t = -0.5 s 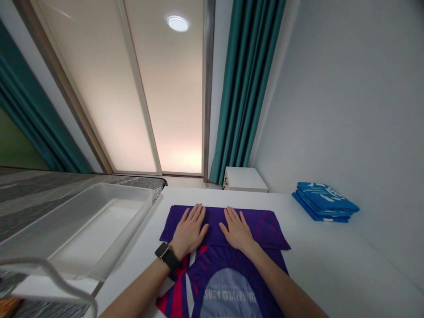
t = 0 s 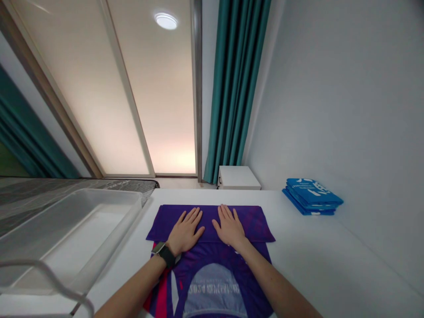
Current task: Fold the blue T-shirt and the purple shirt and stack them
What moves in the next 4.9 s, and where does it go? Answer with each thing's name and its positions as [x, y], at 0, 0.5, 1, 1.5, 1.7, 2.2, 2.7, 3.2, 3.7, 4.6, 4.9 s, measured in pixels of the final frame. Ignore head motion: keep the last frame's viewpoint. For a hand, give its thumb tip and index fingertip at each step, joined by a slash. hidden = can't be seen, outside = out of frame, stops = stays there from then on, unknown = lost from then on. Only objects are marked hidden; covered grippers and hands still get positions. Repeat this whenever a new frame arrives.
purple printed shirt: [211, 251] [211, 251] [211, 251] [211, 251] [211, 251] [214, 237] [211, 238] [210, 239] [210, 238] [212, 238] [215, 241]
left hand: [203, 228]/[204, 213] [203, 227]/[204, 213] [235, 230]/[236, 217] [279, 241]/[277, 238] [279, 242]/[274, 239] [260, 224]/[264, 225] [260, 237]/[268, 229] [264, 246]/[270, 240] [262, 246]/[269, 238] [262, 245]/[266, 240] [261, 244]/[261, 227]
right hand: [214, 220]/[219, 207] [232, 220]/[236, 207] [255, 212]/[251, 206] [281, 205]/[261, 201] [280, 205]/[262, 201] [275, 209]/[268, 206] [267, 210]/[262, 205] [258, 206]/[254, 202] [257, 205]/[254, 205] [260, 220]/[254, 211] [259, 221]/[254, 211]

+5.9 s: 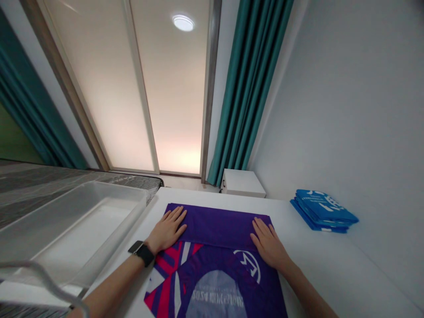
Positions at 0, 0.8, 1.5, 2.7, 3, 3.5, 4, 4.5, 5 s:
left hand: [186, 226]/[188, 212] [180, 221]/[182, 209] [204, 229]/[209, 213] [223, 223]/[223, 211] [208, 218]/[207, 207] [175, 204]/[178, 201] [174, 203]/[174, 205] [178, 203]/[179, 203] [180, 204]/[178, 204]
right hand: [253, 236]/[252, 222] [251, 233]/[252, 219] [236, 230]/[235, 216] [253, 223]/[257, 211] [253, 223]/[256, 212] [253, 224]/[256, 213] [253, 224]/[257, 213] [256, 223]/[257, 213] [267, 212]/[264, 211]

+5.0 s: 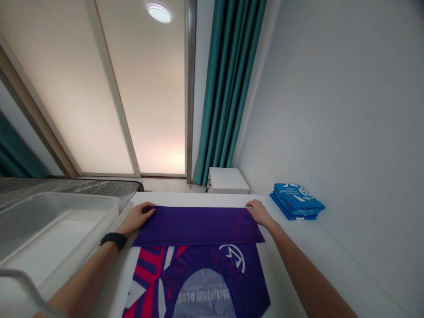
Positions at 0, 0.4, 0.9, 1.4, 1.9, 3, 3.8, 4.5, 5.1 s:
purple printed shirt: [201, 252] [201, 251] [203, 252] [202, 246] [202, 238] [201, 254] stops
left hand: [157, 209]/[156, 209] [157, 208]/[157, 209] [154, 210]/[152, 211] [158, 204]/[153, 202] [157, 196]/[153, 196] [123, 260]/[128, 256] [124, 264]/[129, 264] [124, 266]/[131, 264] [119, 264]/[127, 262]
right hand: [249, 208]/[246, 207] [248, 207]/[246, 208] [250, 213]/[253, 214] [246, 207]/[246, 204] [248, 199]/[247, 199] [268, 245]/[264, 243] [269, 257]/[261, 249] [250, 275]/[256, 262] [252, 272]/[255, 257]

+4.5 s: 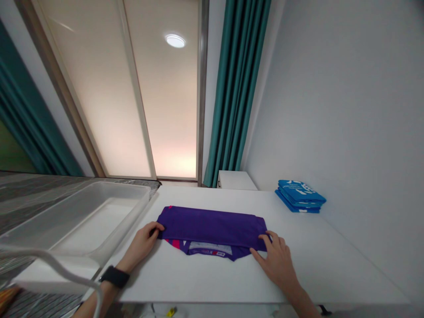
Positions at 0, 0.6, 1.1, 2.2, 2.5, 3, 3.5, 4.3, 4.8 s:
left hand: [159, 230]/[163, 231] [156, 229]/[160, 230] [158, 229]/[162, 231] [210, 227]/[212, 214] [211, 226]/[211, 213] [182, 221]/[182, 210] [180, 220]/[181, 209] [179, 219]/[180, 210] [174, 213]/[177, 212]
right hand: [254, 247]/[259, 239] [255, 246]/[258, 236] [237, 245]/[239, 228] [223, 225]/[222, 213] [219, 226]/[223, 213] [243, 224]/[251, 214] [244, 225]/[250, 214] [245, 222]/[248, 212] [248, 214]/[246, 214]

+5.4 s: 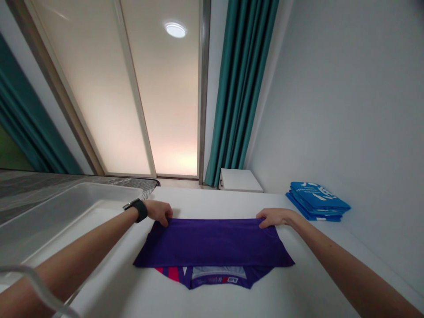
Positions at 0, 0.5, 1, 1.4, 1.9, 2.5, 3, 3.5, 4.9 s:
purple printed shirt: [214, 247] [220, 199] [220, 211] [219, 212] [221, 212] [222, 230] [224, 239] [243, 247] [244, 251]
left hand: [165, 226]/[167, 225] [175, 187]/[176, 186] [174, 219]/[180, 218] [184, 222]/[188, 215] [218, 210]/[219, 202] [219, 227]/[220, 216] [219, 237]/[221, 223] [171, 246]/[178, 246] [174, 263]/[173, 269]
right hand: [262, 229]/[259, 230] [263, 192]/[260, 192] [267, 227]/[260, 223] [255, 226]/[255, 221] [219, 209]/[219, 200] [223, 226]/[221, 214] [225, 236]/[223, 221] [230, 236]/[223, 223] [192, 222]/[188, 221]

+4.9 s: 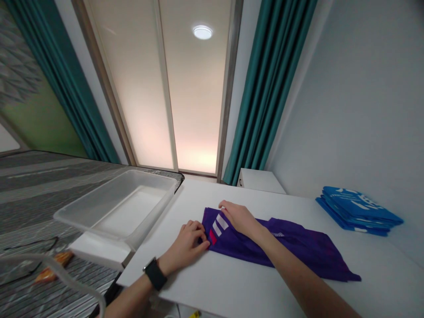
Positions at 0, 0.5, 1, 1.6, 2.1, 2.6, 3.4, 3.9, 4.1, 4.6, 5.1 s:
purple printed shirt: [274, 242] [272, 240] [272, 240] [270, 240] [258, 238] [248, 234] stops
left hand: [208, 242]/[206, 246] [206, 240]/[203, 247] [205, 240]/[202, 247] [227, 228]/[227, 214] [216, 228]/[217, 214] [207, 224]/[210, 212] [203, 218]/[206, 210] [208, 207]/[206, 209] [206, 207]/[205, 210] [219, 215]/[221, 205] [229, 230]/[229, 214]
right hand: [223, 210]/[218, 209] [222, 209]/[218, 205] [231, 210]/[231, 211] [229, 210]/[231, 208] [249, 210]/[246, 212] [258, 215]/[255, 209] [266, 212]/[266, 212] [265, 216]/[263, 211] [265, 217]/[263, 211] [258, 219]/[256, 209] [243, 226]/[242, 213]

